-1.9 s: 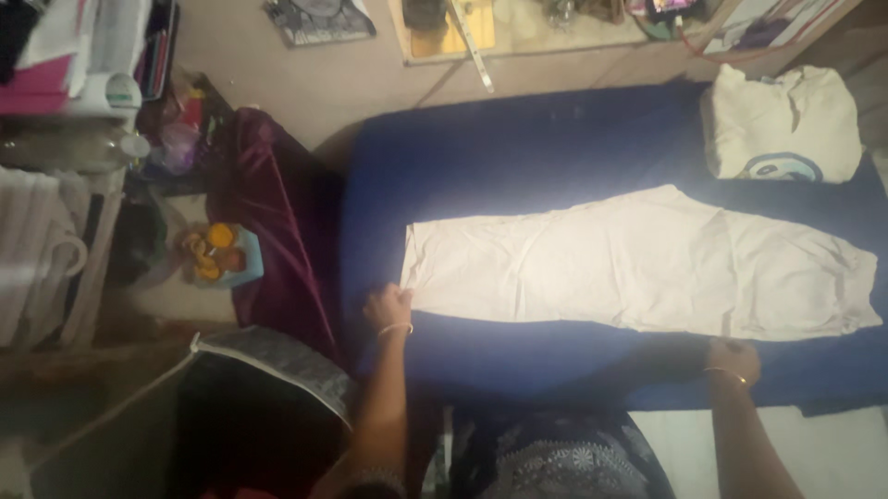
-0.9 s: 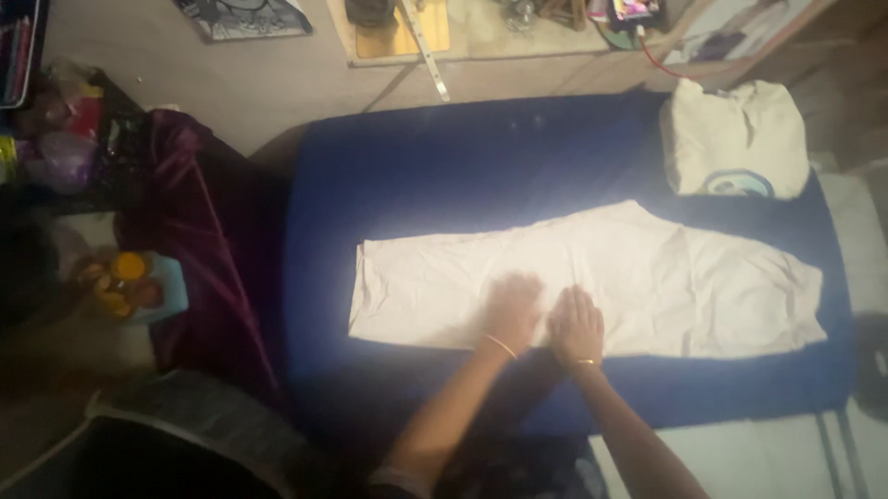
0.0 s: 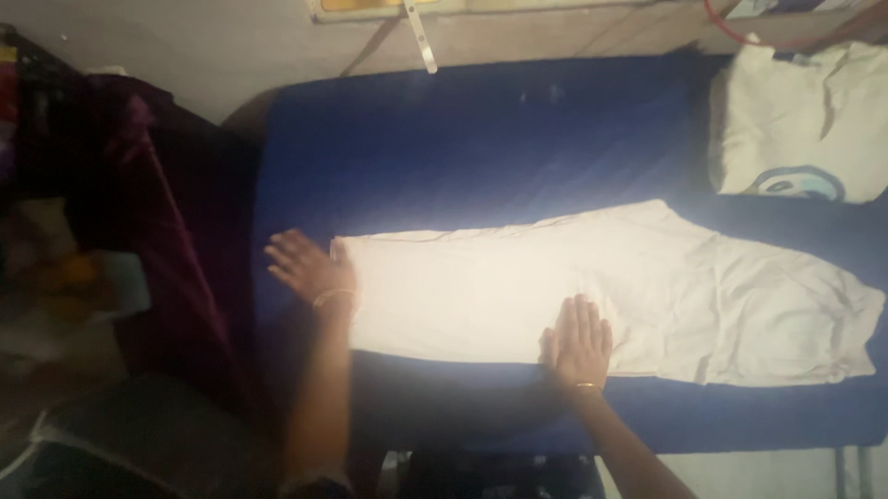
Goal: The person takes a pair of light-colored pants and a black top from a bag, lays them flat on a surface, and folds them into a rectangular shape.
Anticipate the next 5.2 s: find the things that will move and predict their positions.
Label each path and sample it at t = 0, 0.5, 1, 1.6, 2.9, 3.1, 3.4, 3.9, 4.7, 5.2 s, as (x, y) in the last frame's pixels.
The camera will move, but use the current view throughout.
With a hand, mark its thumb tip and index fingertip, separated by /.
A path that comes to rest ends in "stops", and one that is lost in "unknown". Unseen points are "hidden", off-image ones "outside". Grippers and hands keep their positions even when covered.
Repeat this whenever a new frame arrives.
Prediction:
left hand: (385, 250)/(346, 224) (328, 288)/(281, 271) (374, 306)/(333, 282) (388, 279)/(346, 247) (567, 277)/(548, 244) (649, 289)/(655, 248) (577, 246)/(556, 209) (479, 305)/(452, 283) (533, 299)/(516, 259) (455, 271)/(426, 241)
right hand: (550, 334)/(572, 302) (548, 343)/(571, 309) (544, 342)/(565, 309) (548, 339)/(572, 307) (679, 294)/(702, 269) (632, 316)/(648, 279) (704, 300)/(742, 277) (720, 331)/(761, 308) (538, 299)/(535, 272) (540, 288)/(549, 252)

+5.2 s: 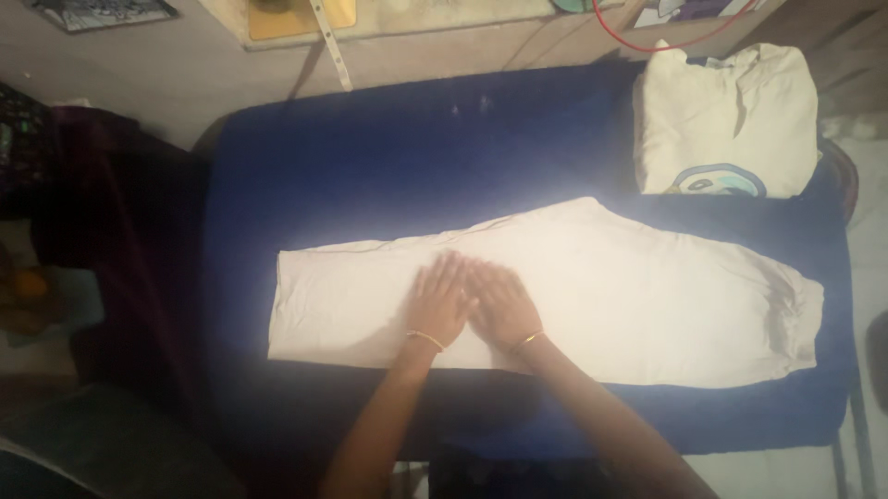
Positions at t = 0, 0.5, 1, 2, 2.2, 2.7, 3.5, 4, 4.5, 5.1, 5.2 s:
light-colored pants: (552, 294) (552, 294) (551, 293) (572, 390) (570, 369) (588, 347) (589, 357) (534, 373) (566, 353) (577, 354) (577, 354)
left hand: (413, 273)/(383, 245) (282, 289)/(242, 291) (292, 293)/(284, 294) (447, 381)/(437, 332) (494, 430)/(476, 382) (414, 299)/(413, 275) (424, 317)/(420, 284) (353, 340)/(356, 308) (383, 331)/(359, 296) (417, 343)/(390, 299) (414, 342)/(386, 299)
right hand: (497, 287)/(504, 252) (767, 290)/(826, 288) (793, 304)/(810, 305) (707, 360)/(744, 351) (585, 373)/(601, 353) (504, 287)/(509, 271) (477, 364)/(491, 359) (313, 425)/(320, 359) (484, 352)/(492, 323) (527, 309)/(564, 288) (482, 316)/(499, 294)

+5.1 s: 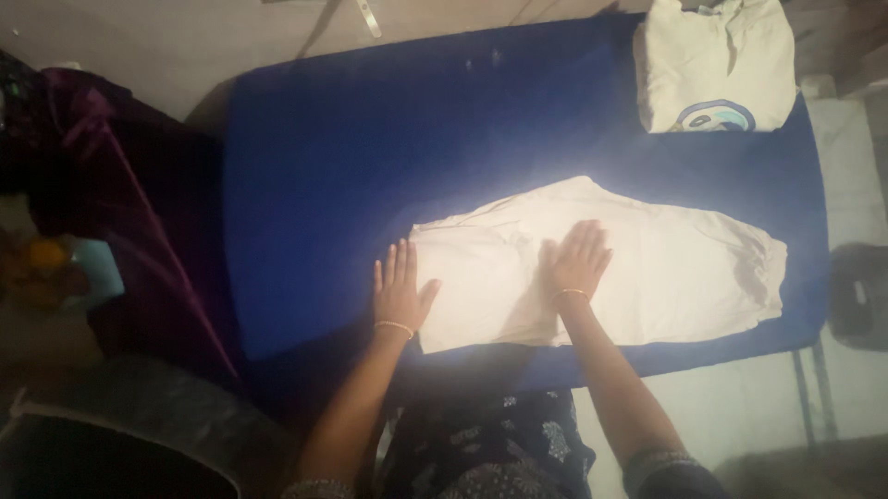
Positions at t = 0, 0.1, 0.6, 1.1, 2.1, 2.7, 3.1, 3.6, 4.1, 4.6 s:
light-colored pants: (594, 270) (594, 270) (594, 270) (594, 270) (574, 285) (490, 295) (531, 301) (556, 291) (544, 296) (549, 294)
left hand: (441, 285)/(413, 247) (438, 285)/(408, 247) (458, 289)/(446, 254) (454, 276)/(444, 247) (420, 287)/(407, 275) (330, 324)/(320, 316) (414, 310)/(393, 254) (517, 332)/(517, 294) (442, 270)/(409, 244) (459, 294)/(436, 277)
right hand: (539, 248)/(572, 224) (497, 260)/(511, 239) (470, 276)/(480, 242) (498, 288)/(511, 260) (637, 314)/(676, 308) (595, 282)/(628, 254) (580, 346)/(600, 316) (554, 336)/(562, 311) (582, 288)/(615, 256) (636, 327)/(682, 306)

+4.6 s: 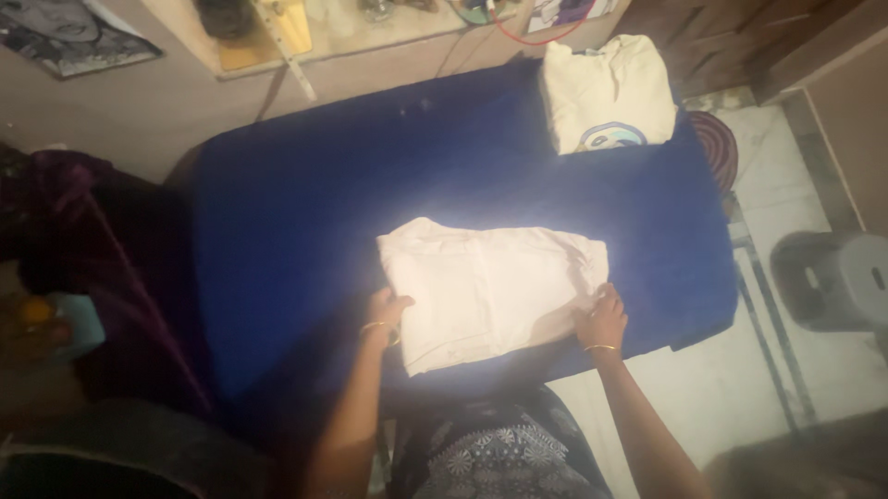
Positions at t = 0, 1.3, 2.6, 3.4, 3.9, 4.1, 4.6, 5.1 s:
light-colored pants: (493, 291) (541, 268) (500, 278) (504, 291) (496, 275) (496, 275) (496, 275) (504, 284)
left hand: (410, 300)/(391, 288) (491, 252)/(462, 231) (487, 287)/(456, 262) (461, 240)/(449, 253) (477, 260)/(460, 236) (471, 265)/(448, 244) (444, 291)/(410, 273) (461, 293)/(452, 285)
right hand: (575, 311)/(611, 286) (578, 262)/(615, 238) (557, 241)/(582, 213) (522, 232)/(529, 234) (526, 232)/(537, 205) (527, 245)/(538, 214) (558, 252)/(581, 226) (595, 150)/(605, 148)

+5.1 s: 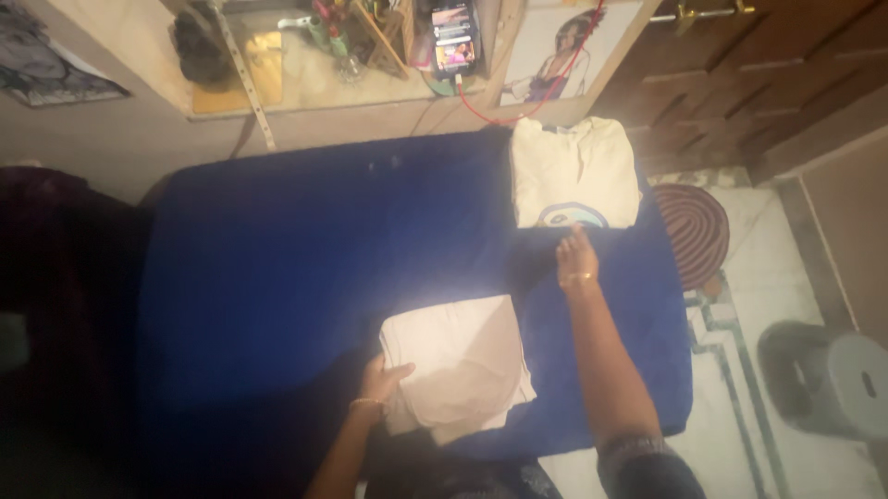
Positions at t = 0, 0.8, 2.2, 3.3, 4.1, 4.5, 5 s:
light-colored pants: (455, 366) (448, 363) (514, 215) hidden hidden hidden hidden
folded cream shirt with blue print: (574, 175) (538, 218) (582, 176) hidden hidden (615, 163) (615, 163)
black sleeveless top: hidden hidden hidden outside outside (364, 239) (435, 307)
left hand: (412, 369)/(406, 358) (404, 356)/(401, 348) (527, 183)/(535, 179) outside outside (313, 456)/(290, 415) (409, 358)/(389, 348)
right hand: (561, 236)/(573, 232) (550, 250)/(543, 242) (594, 218)/(587, 211) (313, 374)/(315, 367) outside (482, 338)/(498, 338) (493, 351)/(514, 327)

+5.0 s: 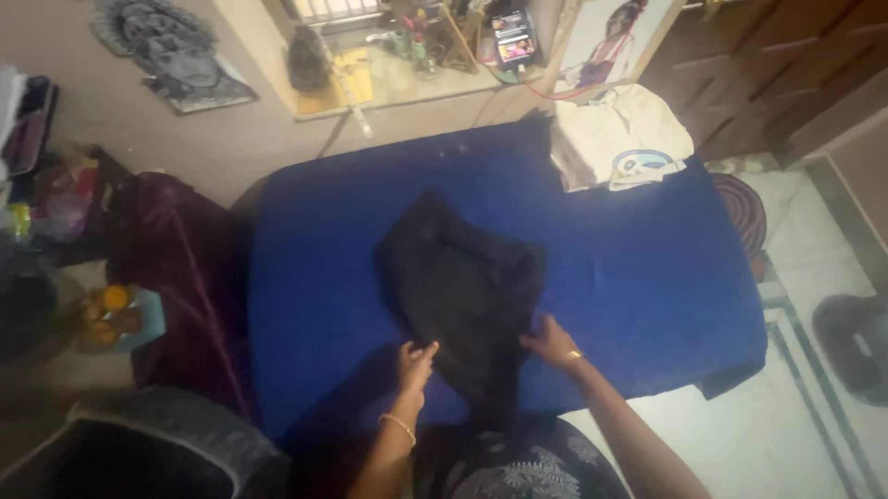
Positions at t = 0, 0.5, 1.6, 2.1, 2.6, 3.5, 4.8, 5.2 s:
black sleeveless top: (462, 298) (412, 327) (421, 361) (441, 160) (490, 231) (468, 248) (468, 270) (468, 270)
left hand: (439, 346)/(418, 340) (352, 330)/(370, 329) (370, 386)/(367, 372) (315, 71)/(280, 52) (415, 375)/(413, 353) (432, 427)/(432, 423) (434, 348)/(413, 317) (450, 267)/(437, 238)
right hand: (524, 336)/(544, 314) (450, 388)/(441, 390) (494, 346)/(486, 342) (597, 27)/(593, 13) (627, 334)/(604, 309) (556, 410)/(556, 415) (501, 328)/(502, 294) (475, 279)/(469, 249)

